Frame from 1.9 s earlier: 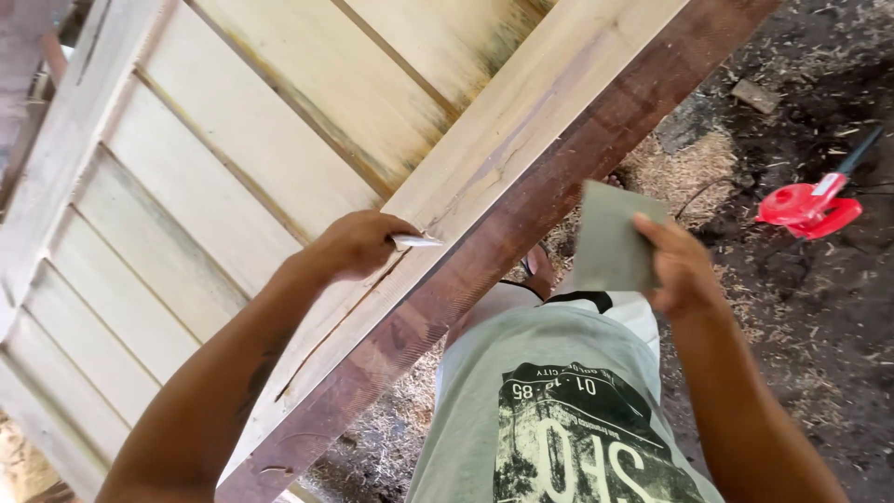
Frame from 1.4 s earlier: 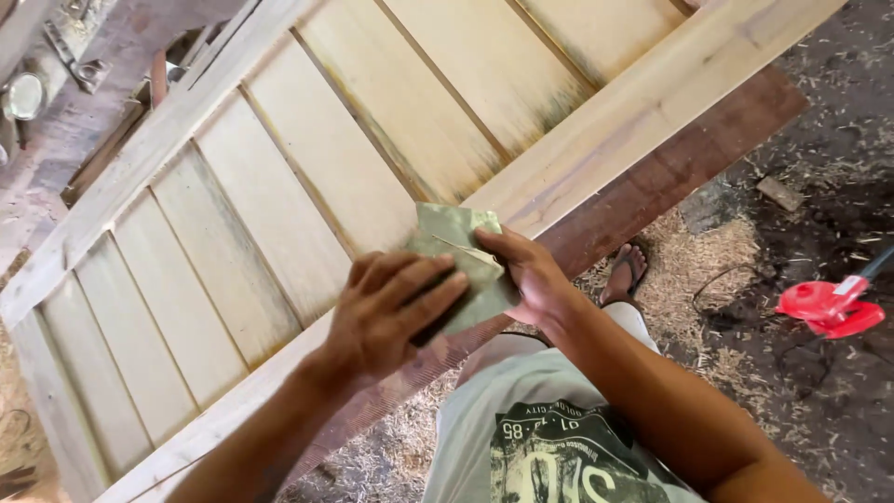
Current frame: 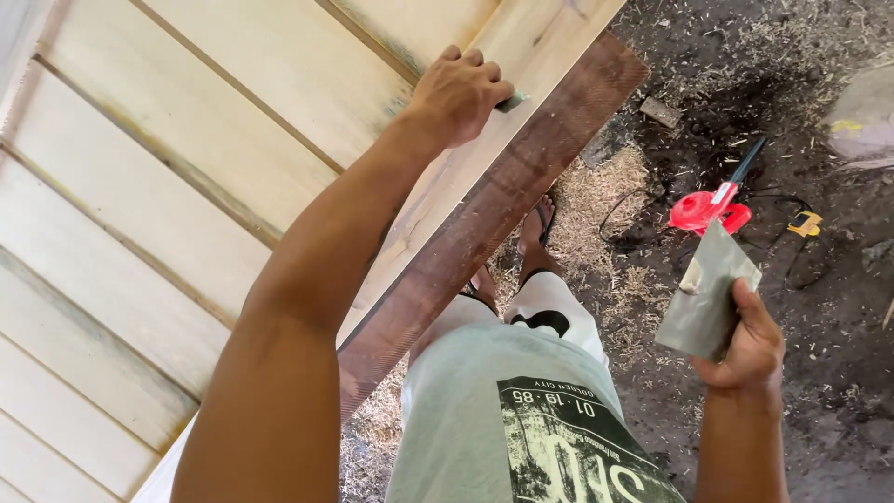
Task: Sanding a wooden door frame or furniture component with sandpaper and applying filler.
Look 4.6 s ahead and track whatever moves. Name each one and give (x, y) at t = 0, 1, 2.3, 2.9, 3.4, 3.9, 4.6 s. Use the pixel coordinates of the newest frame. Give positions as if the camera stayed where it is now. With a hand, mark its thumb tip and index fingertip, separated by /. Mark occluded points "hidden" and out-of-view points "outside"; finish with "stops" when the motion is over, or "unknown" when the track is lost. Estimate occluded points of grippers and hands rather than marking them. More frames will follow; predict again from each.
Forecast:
small metal putty scraper: (508, 102) (367, 306) (359, 402) (379, 367) (496, 339) (546, 363) (496, 360)
large rectangular metal putty scraper: (708, 293) (605, 302) (441, 286) (521, 307) (525, 289) (599, 237) (599, 206)
left hand: (482, 99)/(498, 98) (348, 314)/(361, 309) (384, 427)/(364, 419) (360, 374)/(358, 344) (484, 337)/(481, 323) (542, 387)/(531, 338) (530, 382)/(518, 378)
right hand: (747, 283)/(724, 272) (633, 288)/(610, 270) (449, 266)/(436, 269) (501, 267)/(485, 262) (508, 262)/(489, 266) (593, 204)/(577, 216) (592, 168)/(567, 176)

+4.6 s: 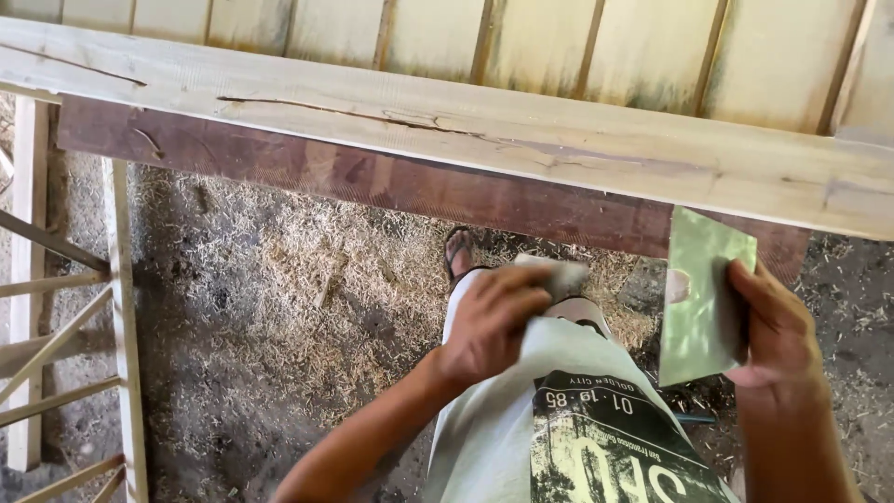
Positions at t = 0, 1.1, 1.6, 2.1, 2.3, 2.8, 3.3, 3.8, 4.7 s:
small metal putty scraper: (549, 281) (138, 203) (222, 162) (179, 95) (201, 99) (206, 125) (202, 80) (140, 115) outside
large rectangular metal putty scraper: (705, 295) (312, 187) (314, 155) (422, 125) (421, 139) (398, 145) (359, 107) (301, 93) (70, 142)
left hand: (543, 320)/(553, 305) (138, 231)/(156, 203) (221, 192)/(242, 170) (168, 101)/(183, 90) (189, 106)/(201, 101) (201, 119)/(215, 118) (220, 130)/(199, 84) (169, 157)/(148, 115) outside
right hand: (742, 270)/(716, 256) (312, 155)/(313, 153) (312, 133)/(317, 134) (425, 103)/(421, 101) (424, 118)/(421, 116) (400, 124)/(400, 120) (366, 92)/(360, 99) (282, 56)/(286, 59) (48, 118)/(73, 119)

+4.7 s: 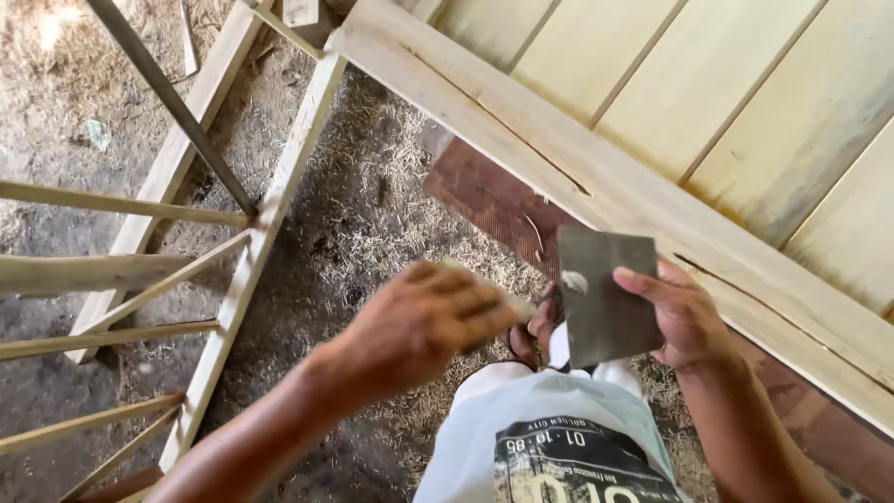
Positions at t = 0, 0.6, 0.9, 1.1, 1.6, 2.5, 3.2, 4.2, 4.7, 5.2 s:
small metal putty scraper: (492, 298) outside outside outside outside outside outside (377, 20) (368, 25) (363, 2)
large rectangular metal putty scraper: (609, 295) (655, 245) (627, 327) (576, 377) (542, 349) (477, 84) (484, 95) (479, 155) (469, 153) (464, 144)
left hand: (478, 322)/(517, 307) outside outside outside outside outside outside (369, 31)/(395, 21) (360, 33)/(388, 22) (352, 28)/(378, 9)
right hand: (621, 273)/(598, 253) (678, 230)/(670, 217) (662, 318)/(662, 309) (597, 372)/(605, 372) (559, 349)/(564, 351) (504, 69)/(508, 69) (499, 78)/(506, 79) (497, 144)/(502, 145) (487, 138)/(495, 141) (480, 130)/(487, 133)

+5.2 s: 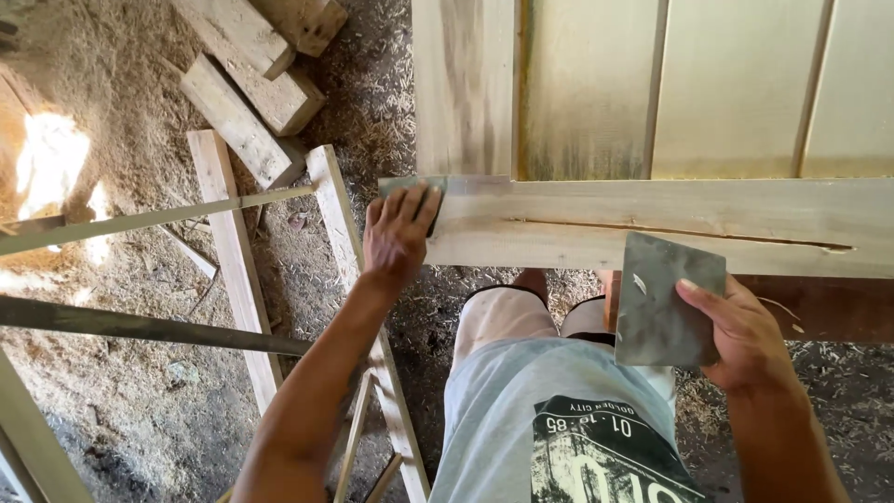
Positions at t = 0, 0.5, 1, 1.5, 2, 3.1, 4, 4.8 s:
small metal putty scraper: (415, 200) (502, 272) (438, 243) (412, 222) (426, 214) (488, 174) (546, 298) (525, 288)
large rectangular metal putty scraper: (670, 300) (625, 284) (654, 272) (651, 290) (640, 292) (707, 306) (599, 299) (647, 303)
left hand: (419, 227)/(437, 197) (464, 304)/(514, 279) (433, 257)/(460, 242) (414, 247)/(433, 213) (419, 236)/(445, 209) (475, 196)/(504, 186) (539, 332)/(559, 319) (531, 326)/(555, 304)
right hand: (690, 284)/(674, 264) (648, 257)/(624, 237) (664, 259)/(644, 248) (664, 267)/(650, 255) (652, 269)/(636, 253) (735, 294)/(713, 270) (621, 276)/(602, 260) (670, 279)/(650, 249)

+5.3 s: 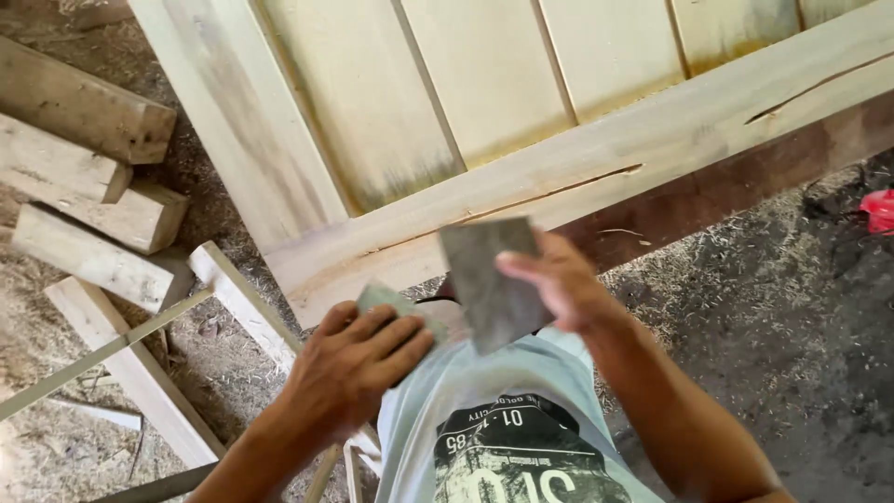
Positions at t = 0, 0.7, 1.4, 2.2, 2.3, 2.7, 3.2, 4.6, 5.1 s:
small metal putty scraper: (398, 319) (274, 262) (342, 320) (261, 251) (267, 242) (273, 343) (441, 248) (474, 321) (285, 296)
large rectangular metal putty scraper: (497, 282) (534, 262) (475, 295) (565, 207) (583, 207) (586, 224) (629, 223) (596, 191) (626, 194)
left hand: (400, 355)/(424, 329) (262, 274)/(271, 255) (359, 354)/(365, 323) (262, 267)/(255, 241) (272, 268)/(267, 243) (278, 358)/(276, 327) (445, 262)/(446, 230) (463, 341)/(469, 305) (287, 307)/(288, 305)
right hand: (515, 266)/(492, 241) (542, 242)/(527, 228) (478, 276)/(465, 265) (583, 194)/(562, 191) (604, 196)/(580, 193) (603, 206)/(583, 200) (646, 201)/(623, 193) (600, 177)/(577, 169) (633, 169)/(613, 166)

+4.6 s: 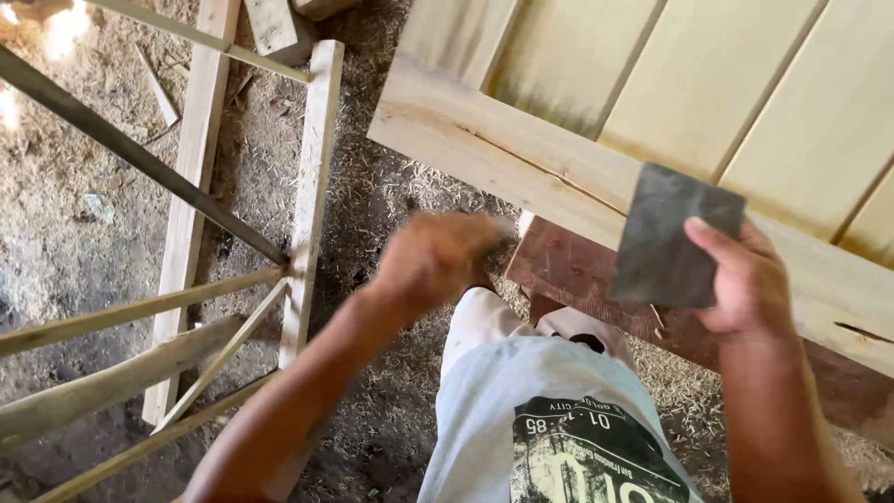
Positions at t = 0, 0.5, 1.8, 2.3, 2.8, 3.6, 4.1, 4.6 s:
small metal putty scraper: (492, 238) (377, 101) (382, 108) (397, 137) (395, 125) (509, 176) (658, 280) (606, 264)
large rectangular metal putty scraper: (675, 236) (685, 276) (692, 280) (685, 274) (686, 283) (685, 289) (680, 280) (693, 296)
left hand: (470, 241)/(499, 224) (371, 110)/(372, 111) (372, 119)/(374, 101) (382, 140)/(390, 132) (390, 136)/(394, 119) (508, 188)/(519, 186) (635, 321)/(684, 303) (588, 309)/(634, 288)
right hand: (690, 228)/(679, 208) (711, 261)/(697, 248) (716, 264)/(705, 253) (710, 261)/(700, 247) (707, 265)/(698, 252) (706, 273)/(690, 257) (706, 272)/(687, 248) (727, 274)/(706, 248)

